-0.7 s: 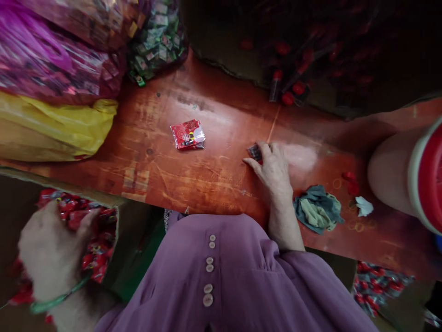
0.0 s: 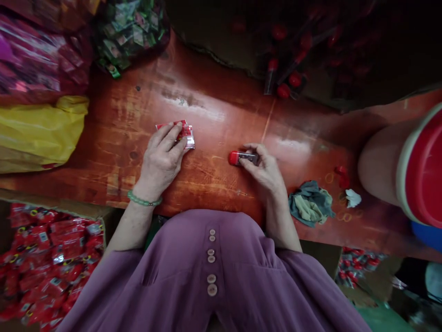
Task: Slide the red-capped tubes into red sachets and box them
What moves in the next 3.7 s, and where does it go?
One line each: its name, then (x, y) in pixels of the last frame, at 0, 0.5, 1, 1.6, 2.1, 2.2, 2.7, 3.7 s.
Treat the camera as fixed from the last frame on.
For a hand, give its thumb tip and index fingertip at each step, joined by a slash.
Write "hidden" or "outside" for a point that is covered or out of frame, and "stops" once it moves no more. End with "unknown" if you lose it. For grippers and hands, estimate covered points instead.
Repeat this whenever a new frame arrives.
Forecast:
red-capped tube: (243, 159) (241, 163) (240, 167) (239, 179) (227, 182) (228, 181) (229, 188) (221, 168)
red sachet: (178, 135) (176, 134) (180, 137) (215, 181) (208, 180) (209, 180) (211, 186) (200, 155)
left hand: (186, 148)/(190, 139) (187, 147)/(187, 146) (193, 153)/(192, 151) (219, 183)/(215, 180) (218, 183)/(217, 182) (218, 183)/(217, 182) (221, 189)/(220, 191) (214, 161)/(212, 163)
right hand: (240, 160)/(241, 148) (235, 166)/(232, 153) (238, 169)/(236, 156) (235, 186)/(233, 169) (228, 187)/(216, 176) (228, 187)/(217, 175) (223, 195)/(211, 183) (213, 173)/(212, 157)

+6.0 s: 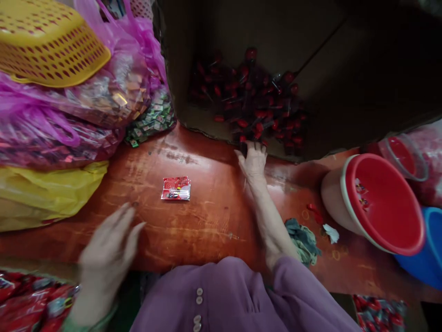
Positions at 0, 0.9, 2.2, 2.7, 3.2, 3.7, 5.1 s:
red-capped tube: (244, 148) (232, 186) (220, 207) (194, 194) (215, 208) (210, 227) (215, 230)
red sachet: (176, 188) (178, 185) (180, 189) (181, 199) (190, 214) (196, 228) (201, 231)
left hand: (155, 224)/(151, 202) (187, 201)/(188, 196) (186, 200)/(183, 200) (185, 206)/(186, 204) (198, 223)/(196, 218) (206, 233)/(205, 228) (209, 233)/(211, 233)
right hand: (238, 151)/(244, 143) (232, 183)/(231, 175) (214, 211)/(214, 197) (190, 198)/(185, 188) (211, 213)/(209, 198) (211, 235)/(201, 225) (215, 239)/(203, 227)

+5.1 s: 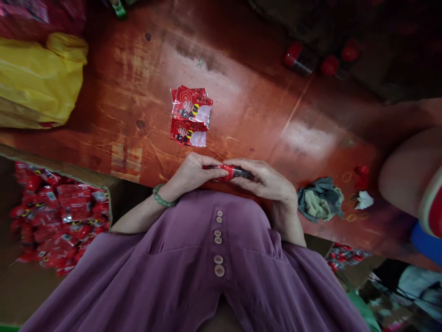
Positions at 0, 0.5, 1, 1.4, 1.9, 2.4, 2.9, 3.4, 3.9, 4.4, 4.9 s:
red-capped tube: (237, 172) (242, 168) (237, 169) (237, 170) (239, 172) (257, 150) (255, 162) (250, 159) (252, 159) (245, 151) (243, 151)
red sachet: (218, 169) (217, 165) (218, 165) (215, 165) (218, 168) (217, 160) (225, 162) (226, 162) (223, 160) (220, 159) (219, 158)
left hand: (227, 173)/(228, 172) (230, 167)/(231, 165) (232, 170)/(230, 169) (228, 168)/(225, 165) (228, 167)/(227, 167) (226, 159)/(226, 158) (230, 164)/(234, 159) (227, 169)/(230, 158) (219, 164)/(223, 159) (218, 162)/(225, 155) (214, 162)/(226, 158)
right hand: (233, 180)/(220, 165) (231, 177)/(223, 160) (230, 178)/(223, 163) (229, 178)/(222, 165) (232, 179)/(225, 168) (254, 162)/(249, 146) (234, 166)/(246, 160) (228, 163)/(237, 161) (228, 162)/(236, 160) (221, 159)/(230, 160) (222, 158)/(227, 161)

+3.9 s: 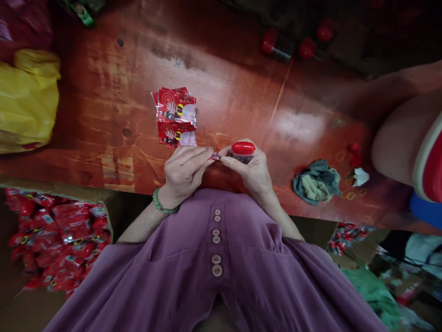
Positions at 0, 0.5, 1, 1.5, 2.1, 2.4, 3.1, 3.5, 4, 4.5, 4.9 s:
red-capped tube: (242, 151) (235, 144) (232, 145) (226, 147) (238, 151) (235, 154) (228, 146) (226, 150) (243, 159) (228, 157) (222, 160)
red sachet: (214, 157) (211, 156) (210, 155) (208, 155) (206, 155) (207, 157) (201, 143) (205, 149) (204, 157) (205, 158) (205, 160)
left hand: (211, 161)/(215, 155) (210, 159)/(216, 151) (206, 160)/(217, 154) (204, 160)/(214, 154) (200, 161)/(210, 156) (200, 162)/(209, 161) (204, 160)/(212, 152) (203, 160)/(213, 152) (198, 160)/(205, 154) (203, 162)/(207, 158) (208, 163)/(211, 160)
right hand: (219, 158)/(227, 154) (212, 156)/(222, 156) (212, 155)/(219, 157) (207, 158)/(221, 159) (217, 159)/(223, 156) (211, 159)/(224, 156) (206, 149)/(219, 147) (206, 153)/(218, 151) (221, 166)/(232, 160) (216, 167)/(214, 152) (218, 168)/(209, 156)

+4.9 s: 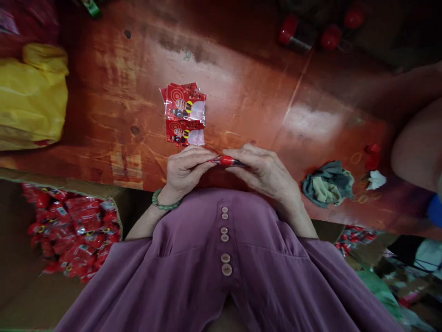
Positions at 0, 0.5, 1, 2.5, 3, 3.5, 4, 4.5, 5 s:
red-capped tube: (232, 161) (236, 164) (236, 169) (225, 152) (223, 148) (223, 150) hidden hidden hidden
red sachet: (214, 160) (218, 162) (217, 168) (203, 134) (203, 125) (205, 133) (222, 152) (226, 169) (205, 164)
left hand: (217, 164)/(220, 161) (223, 166)/(226, 163) (226, 169)/(228, 165) (218, 147)/(216, 144) (219, 143)/(216, 143) (223, 151)/(226, 144) (233, 169)/(233, 159) (238, 183)/(240, 176) (216, 177)/(225, 162)
right hand: (227, 170)/(218, 156) (230, 172)/(218, 159) (231, 178)/(228, 171) (231, 159)/(223, 154) (228, 154)/(218, 149) (227, 155)/(217, 153) (233, 177)/(242, 158) (232, 191)/(240, 177) (215, 184)/(223, 177)

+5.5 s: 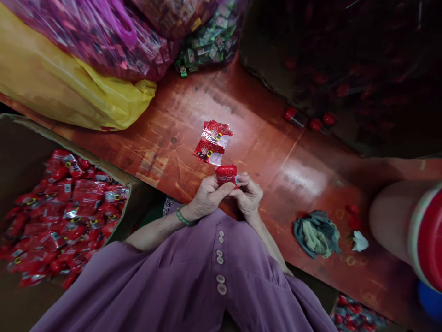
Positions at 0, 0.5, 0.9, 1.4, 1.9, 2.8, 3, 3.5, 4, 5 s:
red-capped tube: (296, 117) (296, 117) (296, 117) (296, 117) (296, 117) (280, 129) (271, 147) (258, 165) (240, 181) (236, 186)
red sachet: (209, 153) (209, 153) (210, 154) (211, 161) (213, 155) (215, 158) (214, 159) (216, 160) (222, 176) (219, 182)
right hand: (227, 188)/(231, 189) (220, 168)/(221, 157) (212, 171)/(214, 160) (215, 174)/(216, 164) (215, 169)/(213, 166) (283, 125)/(279, 122) (282, 137)/(273, 135) (258, 164)/(257, 156) (234, 186)/(234, 174) (231, 191)/(225, 179)

